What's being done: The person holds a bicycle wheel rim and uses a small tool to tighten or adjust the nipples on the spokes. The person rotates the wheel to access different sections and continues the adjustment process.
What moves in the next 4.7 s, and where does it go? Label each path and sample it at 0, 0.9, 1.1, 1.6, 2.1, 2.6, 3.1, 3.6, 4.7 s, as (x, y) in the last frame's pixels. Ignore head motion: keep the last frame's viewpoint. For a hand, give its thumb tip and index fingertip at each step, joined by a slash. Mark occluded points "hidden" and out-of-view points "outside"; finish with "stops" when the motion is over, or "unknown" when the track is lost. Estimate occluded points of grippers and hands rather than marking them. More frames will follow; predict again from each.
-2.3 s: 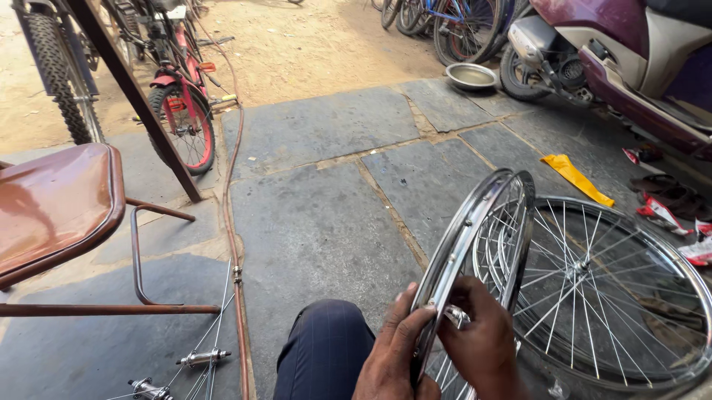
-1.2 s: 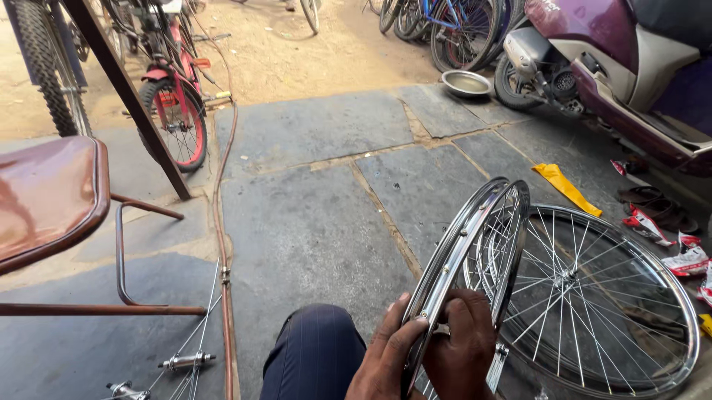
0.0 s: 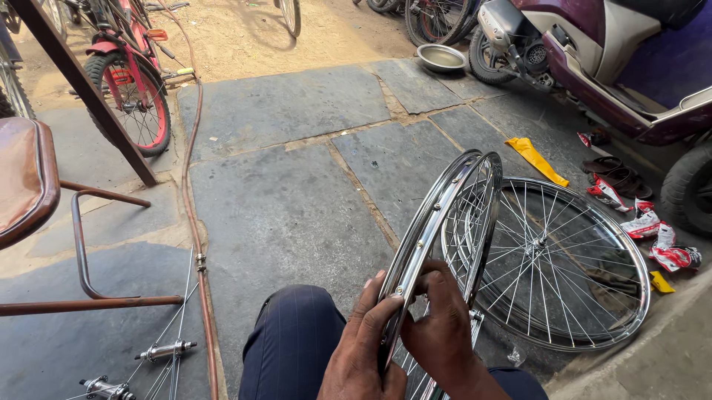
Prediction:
chrome spoked bicycle wheel: (443, 272) (434, 263) (462, 270) (462, 265) (434, 257) (437, 259) (438, 262) (431, 261) (432, 254)
left hand: (383, 361)/(397, 297) (374, 355)/(370, 324) (401, 342)/(394, 319) (401, 326)/(407, 304) (379, 322)/(384, 295) (384, 322)/(388, 295) (385, 326)/(386, 293) (380, 328)/(381, 296) (387, 327)/(386, 298)
right hand: (393, 299)/(407, 284) (422, 298)/(425, 284) (413, 335)/(405, 321) (419, 323)/(414, 314) (393, 306)/(410, 285) (398, 319)/(400, 300) (395, 313)/(390, 278) (399, 314)/(399, 300) (402, 309)/(407, 292)

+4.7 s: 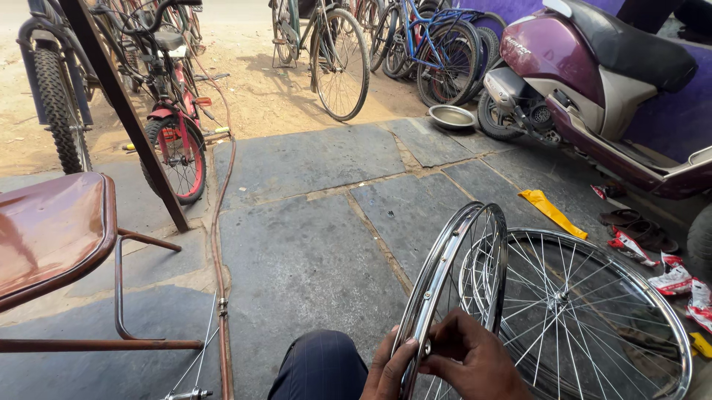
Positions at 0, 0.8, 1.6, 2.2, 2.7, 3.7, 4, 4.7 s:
chrome spoked bicycle wheel: (456, 302) (460, 306) (459, 306) (461, 312) (461, 320) (456, 321) (466, 319) (474, 319)
left hand: (413, 375)/(412, 345) (409, 372)/(413, 350) (401, 361)/(404, 347) (405, 374)/(409, 353) outside/(416, 351) outside/(407, 382) outside/(418, 358) (415, 383)/(422, 352)
right hand: (428, 356)/(432, 339) (414, 344)/(427, 336) (407, 352)/(412, 325) (415, 359)/(422, 329) (423, 345)/(440, 345) (432, 349)/(444, 338) (450, 311)/(439, 301) (434, 358)/(422, 338)

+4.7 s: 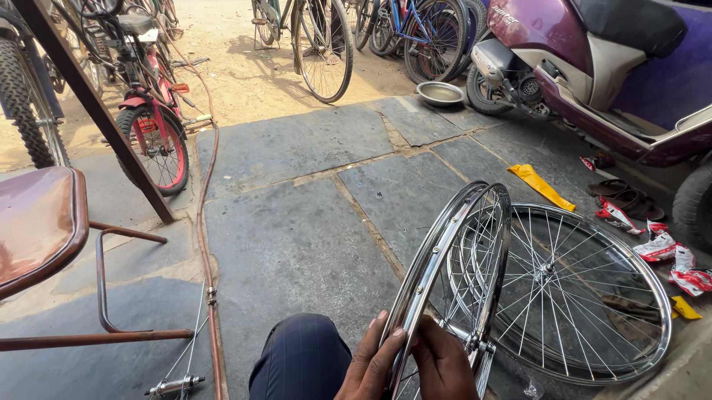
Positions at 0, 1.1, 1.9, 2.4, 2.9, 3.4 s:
left hand: (393, 360)/(399, 329) (385, 397)/(399, 337) (388, 391)/(394, 338) (383, 397)/(394, 338) (388, 396)/(397, 341) (390, 395)/(391, 337)
right hand: (412, 334)/(401, 316) (404, 343)/(389, 320) (391, 342)/(382, 314) (392, 334)/(406, 320) (402, 346)/(404, 335) (391, 338)/(403, 335)

